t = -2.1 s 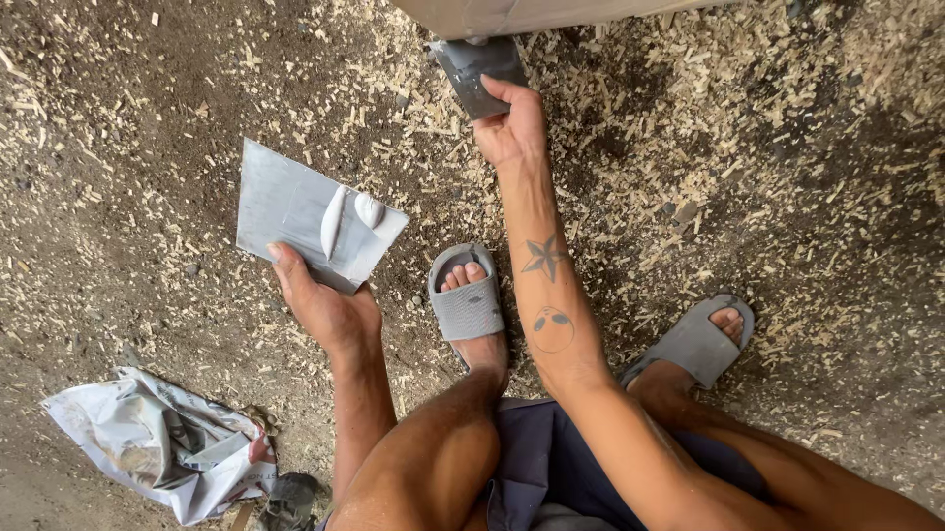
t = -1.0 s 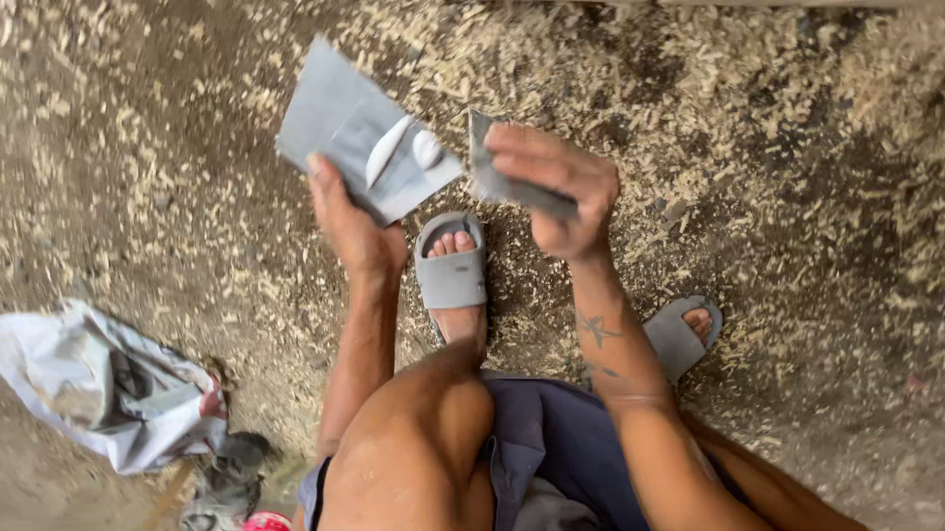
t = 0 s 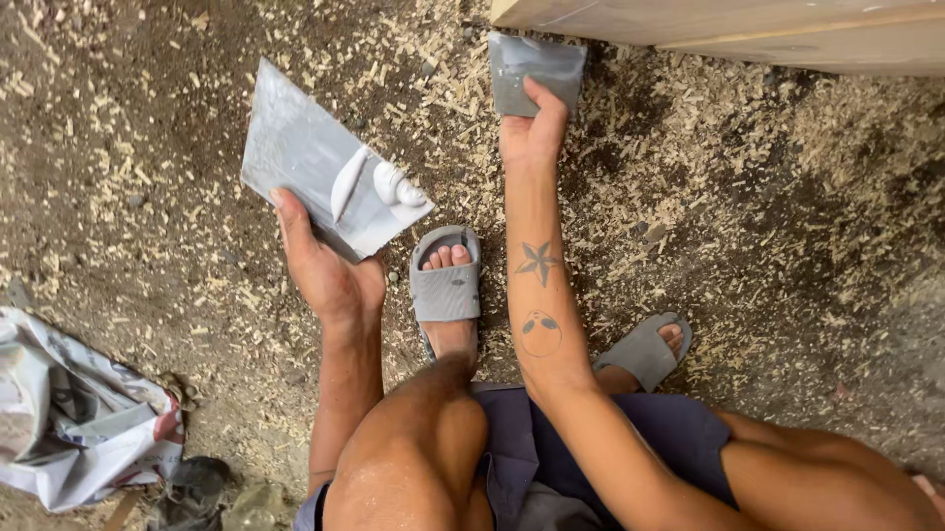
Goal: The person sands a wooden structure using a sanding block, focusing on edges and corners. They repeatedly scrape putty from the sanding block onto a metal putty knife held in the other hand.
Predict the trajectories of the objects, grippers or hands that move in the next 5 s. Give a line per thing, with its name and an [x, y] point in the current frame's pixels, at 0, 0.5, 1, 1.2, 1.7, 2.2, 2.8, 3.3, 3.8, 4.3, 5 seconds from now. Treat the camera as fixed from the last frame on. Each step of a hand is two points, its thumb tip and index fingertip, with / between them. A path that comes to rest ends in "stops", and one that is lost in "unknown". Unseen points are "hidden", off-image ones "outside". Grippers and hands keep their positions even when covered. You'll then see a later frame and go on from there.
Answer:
metal scraper plate with putty blobs: [325, 165] [317, 167] [336, 169] [342, 168] [368, 162] [360, 168] [392, 113] [358, 100] [300, 130] [320, 159] [388, 170]
flat metal putty scraper: [536, 74] [523, 59] [525, 64] [525, 68] [668, 105] [555, 65] [574, 162] [540, 163] [550, 69] [646, 94] [843, 194]
left hand: [274, 200]/[297, 160] [268, 194]/[290, 160] [286, 193]/[306, 161] [293, 185]/[313, 154] [319, 180]/[337, 151] [313, 187]/[331, 156] [339, 132]/[360, 104] [309, 142]/[327, 105] [247, 159]/[256, 120] [261, 191]/[272, 141] [329, 205]/[353, 153]
right hand: [531, 84]/[551, 67] [532, 64]/[535, 56] [536, 70]/[525, 61] [543, 67]/[531, 54] [654, 120]/[671, 97] [538, 65]/[553, 64] [570, 166]/[578, 146] [553, 171]/[533, 159] [546, 70]/[563, 58] [639, 116]/[660, 76] [798, 237]/[809, 209]

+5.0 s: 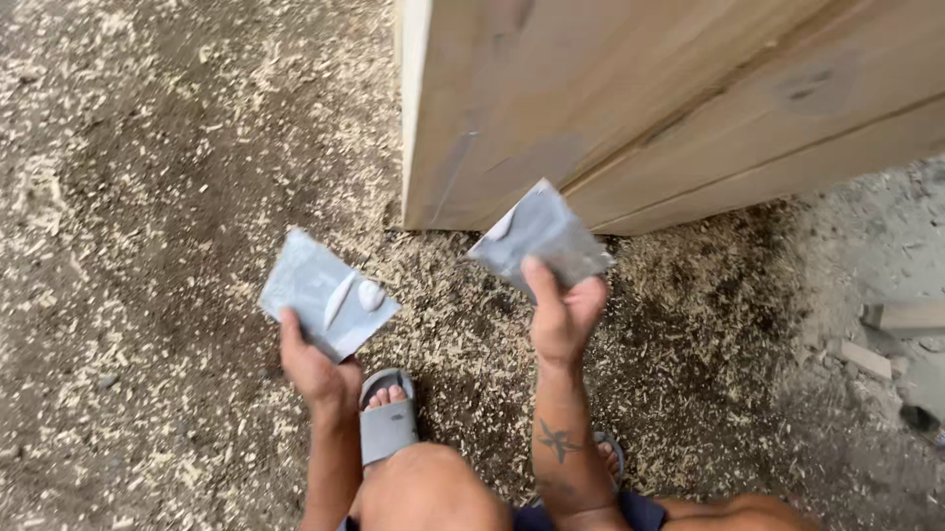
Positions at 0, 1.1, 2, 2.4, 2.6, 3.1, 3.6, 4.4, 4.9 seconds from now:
metal scraper plate with putty blobs: [326, 294] [261, 285] [312, 274] [512, 249] [602, 243] [364, 193] [239, 163] [270, 179] [301, 185]
flat metal putty scraper: [540, 240] outside [576, 303] [912, 339] [907, 387] outside hidden hidden hidden
left hand: [283, 315]/[303, 286] [223, 303]/[248, 275] [255, 298]/[284, 271] [462, 287]/[453, 231] [532, 260]/[561, 220] [284, 216]/[333, 239] [176, 174]/[172, 123] [206, 179]/[241, 164] [234, 176]/[278, 158]
right hand: [532, 264]/[534, 252] [394, 64]/outside [597, 315]/[587, 289] [913, 388]/[890, 318] [879, 422]/[869, 367] outside unknown

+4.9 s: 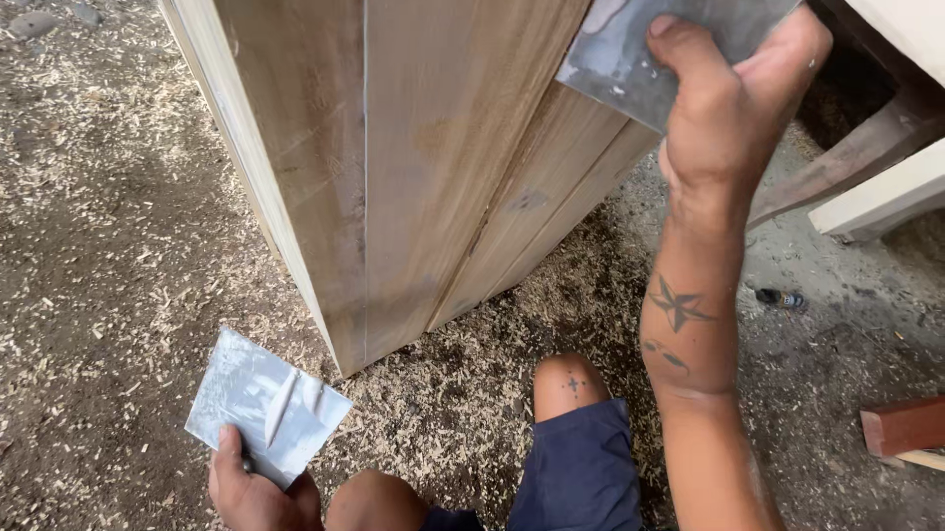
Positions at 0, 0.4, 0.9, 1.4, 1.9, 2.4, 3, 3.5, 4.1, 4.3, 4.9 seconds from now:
metal scraper plate with putty blobs: [267, 407] [276, 393] [311, 373] [306, 379] [282, 374] [217, 409] [240, 394] [277, 346] [200, 412] [204, 423] [232, 371]
flat metal putty scraper: [657, 52] [601, 166] [432, 418] [481, 338] [446, 395] [479, 45] [490, 6] [495, 358] [497, 346] [491, 133] outside
left hand: [221, 430]/[241, 398] [221, 422]/[238, 392] [266, 420]/[276, 370] [262, 432]/[277, 387] [264, 431]/[273, 383] [172, 464]/[176, 419] [194, 440]/[196, 399] [240, 411]/[266, 377] [191, 495]/[235, 477] [166, 495]/[158, 443] [193, 416]/[191, 376]
right hand: [671, 36]/[700, 6] [602, 199]/[606, 168] [434, 440]/[426, 428] [486, 359]/[463, 340] [471, 418]/[429, 421] [506, 48]/[446, 85] [506, 20]/outside [510, 375]/[465, 379] [515, 366]/[463, 372] [489, 129]/[422, 177] outside

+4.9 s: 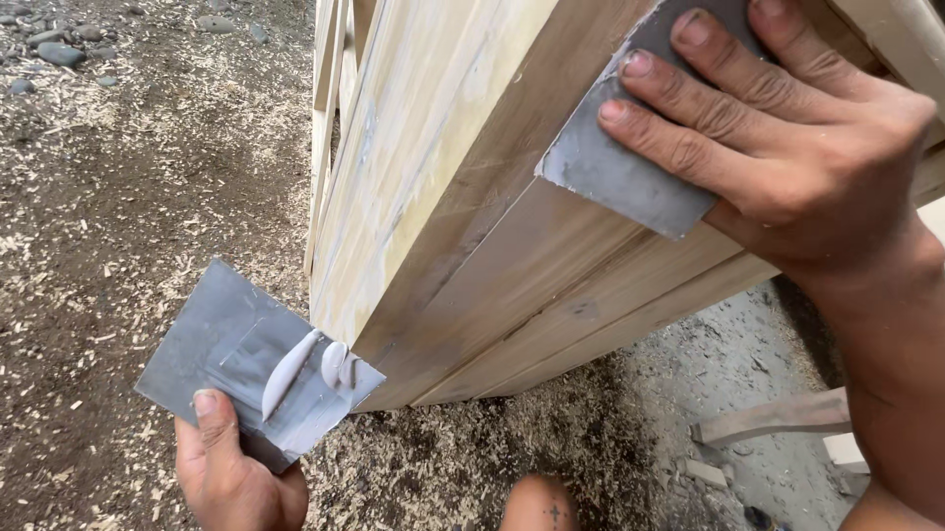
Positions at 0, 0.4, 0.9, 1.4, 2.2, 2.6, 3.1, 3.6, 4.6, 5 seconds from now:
metal scraper plate with putty blobs: [257, 364] [272, 373] [268, 369] [201, 401] [236, 399] [253, 411] [285, 408] [301, 403] [608, 367] [690, 369]
flat metal putty scraper: [650, 118] [727, 176] [635, 128] [728, 159] [645, 115] [762, 215] [636, 162] [693, 310] [759, 479] [783, 468]
left hand: [202, 393]/[216, 353] [214, 399]/[231, 359] [213, 392]/[228, 354] [138, 430]/[157, 391] [171, 426]/[193, 385] [181, 436]/[204, 388] [222, 426]/[237, 380] [248, 422]/[254, 381] [583, 382]/[588, 388] [678, 386]/[667, 377]
right hand: [665, 135]/[629, 107] [707, 198]/[665, 166] [627, 92]/[615, 68] [709, 132]/[704, 124] [657, 100]/[626, 85] [728, 202]/[712, 195] [670, 140]/[649, 126] unknown

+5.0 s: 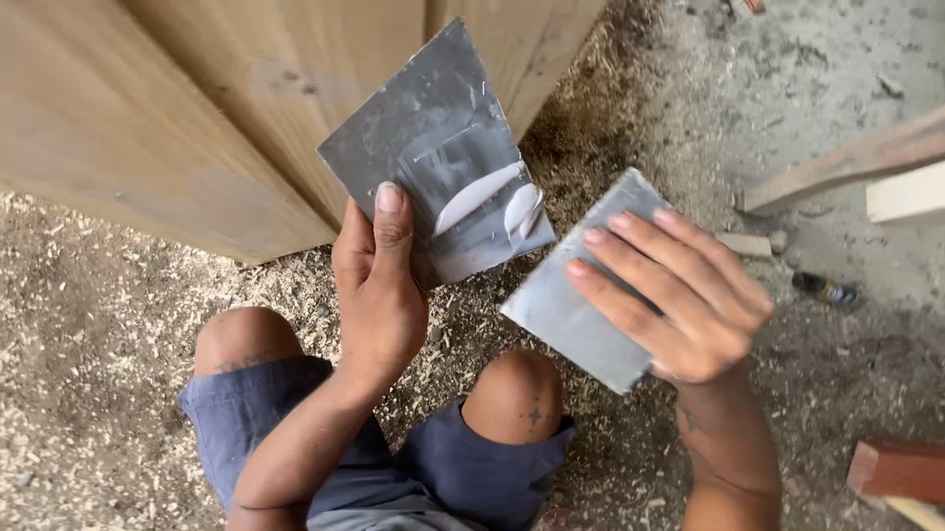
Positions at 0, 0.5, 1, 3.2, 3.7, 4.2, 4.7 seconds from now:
metal scraper plate with putty blobs: [439, 156] [296, 134] outside [227, 176] [250, 214] [273, 233] [228, 225]
flat metal putty scraper: [605, 280] [672, 111] outside outside outside outside outside
left hand: [385, 193]/[414, 176] [249, 203]/[249, 174] outside [158, 208]/[185, 184] [177, 216]/[197, 183] [207, 231]/[232, 201] [161, 229]/[180, 196]
right hand: [596, 270]/[582, 264] [690, 91]/[692, 64] outside outside unknown

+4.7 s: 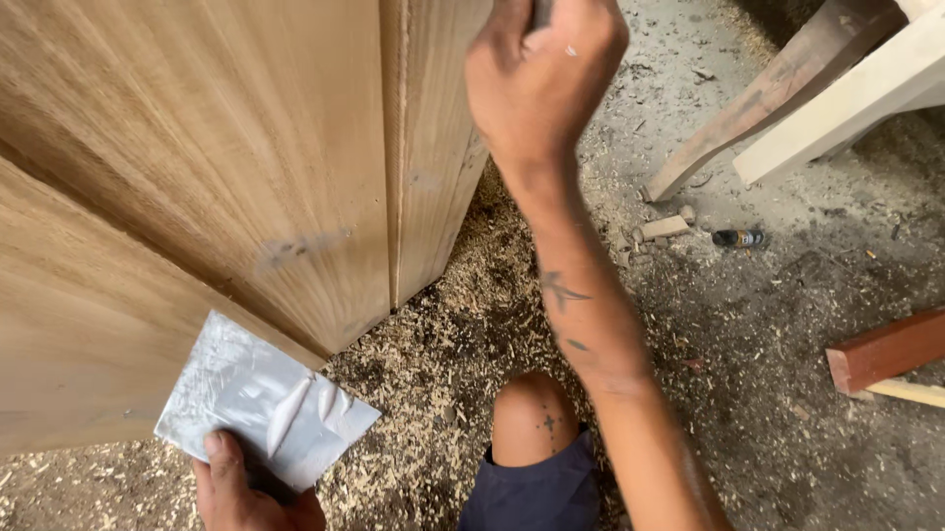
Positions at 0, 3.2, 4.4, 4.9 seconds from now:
metal scraper plate with putty blobs: [263, 403] [265, 422] [251, 411] [226, 429]
flat metal putty scraper: [542, 13] outside hidden outside
left hand: [211, 434]/[207, 394] [208, 440]/[209, 412] [186, 455]/[191, 410] [164, 475]/[173, 425]
right hand: outside/[521, 9] outside unknown

